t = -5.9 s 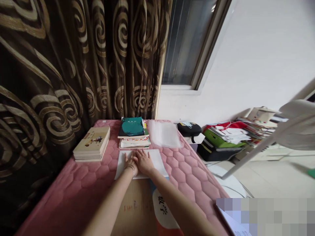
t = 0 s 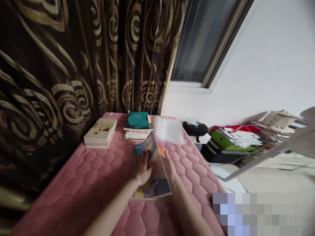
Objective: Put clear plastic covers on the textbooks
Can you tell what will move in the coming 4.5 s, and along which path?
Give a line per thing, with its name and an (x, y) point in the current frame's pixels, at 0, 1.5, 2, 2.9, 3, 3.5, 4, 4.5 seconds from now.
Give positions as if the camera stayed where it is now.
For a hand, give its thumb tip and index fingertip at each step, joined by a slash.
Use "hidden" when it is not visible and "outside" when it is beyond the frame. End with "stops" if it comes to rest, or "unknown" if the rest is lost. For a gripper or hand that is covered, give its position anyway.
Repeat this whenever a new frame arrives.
clear plastic book cover: (154, 168) (146, 172) stops
left hand: (154, 163)/(148, 150) (133, 159)/(134, 153) (155, 172)/(151, 159) (158, 156)/(156, 149) (156, 153)/(154, 146) (140, 151)/(140, 144) (140, 151)/(139, 144) (154, 171)/(151, 158)

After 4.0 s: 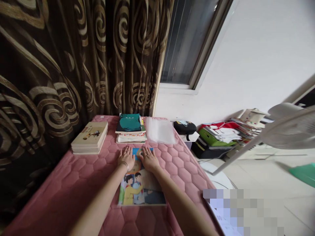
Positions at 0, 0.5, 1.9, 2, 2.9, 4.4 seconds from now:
left hand: (133, 155)/(132, 147) (148, 175)/(145, 161) (146, 164)/(143, 154) (142, 158)/(140, 150) (134, 193)/(139, 176) (126, 198)/(133, 181)

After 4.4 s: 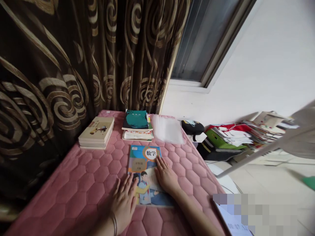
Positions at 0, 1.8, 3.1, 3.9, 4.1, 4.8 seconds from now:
blue math textbook: (147, 174) (144, 165) (145, 173) stops
clear plastic book cover: (147, 174) (144, 163) (146, 170) (144, 141) (144, 141) (145, 145)
left hand: (132, 195)/(139, 179) (154, 193)/(153, 186) (121, 186)/(129, 187) (126, 122)/(125, 123) (127, 123)/(127, 123) (129, 147)/(134, 147)
right hand: (155, 168)/(154, 159) (149, 177)/(142, 171) (176, 192)/(168, 189) (161, 122)/(161, 125) (159, 124)/(159, 125) (165, 134)/(162, 131)

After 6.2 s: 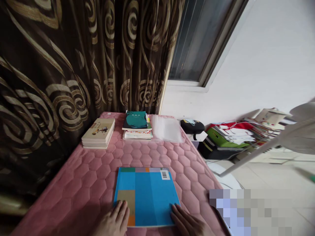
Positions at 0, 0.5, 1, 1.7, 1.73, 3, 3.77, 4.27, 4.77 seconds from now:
blue math textbook: (146, 195) (146, 196) (147, 197) (147, 189) stops
clear plastic book cover: (146, 184) (146, 185) (145, 173) (146, 166) (146, 166) (147, 163) (142, 152) (141, 150) (143, 150)
left hand: (116, 223)/(131, 211) (122, 224)/(131, 212) (120, 186)/(122, 188) (122, 166)/(123, 169) (122, 165)/(123, 169) (127, 151)/(126, 151) (127, 158)/(123, 148) (125, 155)/(122, 146) (125, 155)/(121, 146)
right hand: (182, 229)/(168, 215) (178, 227)/(169, 216) (178, 184)/(174, 185) (169, 160)/(168, 154) (165, 160)/(164, 154) (131, 173)/(131, 158) (128, 181)/(127, 165) (155, 160)/(160, 150) (162, 156)/(167, 150)

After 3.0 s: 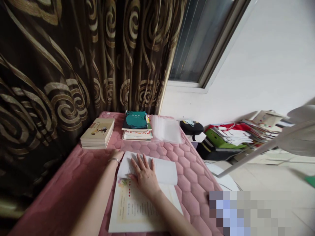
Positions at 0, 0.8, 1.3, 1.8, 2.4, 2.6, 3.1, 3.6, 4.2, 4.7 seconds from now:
clear plastic book cover: (147, 164) (143, 153) (141, 151) (143, 151) (146, 150) stops
left hand: (126, 151)/(125, 152) (127, 158)/(123, 148) (125, 155)/(122, 147) (125, 156)/(121, 146) (126, 156)/(122, 149) (126, 156)/(123, 150) (126, 156)/(123, 152) (125, 156)/(123, 154) stops
right hand: (131, 174)/(131, 159) (128, 182)/(126, 166) (156, 161)/(160, 151) (163, 157)/(167, 150) (165, 159)/(166, 157) (165, 159)/(166, 157) (165, 159)/(166, 156) (165, 158)/(168, 160) (166, 158)/(168, 158) (167, 157)/(168, 156)

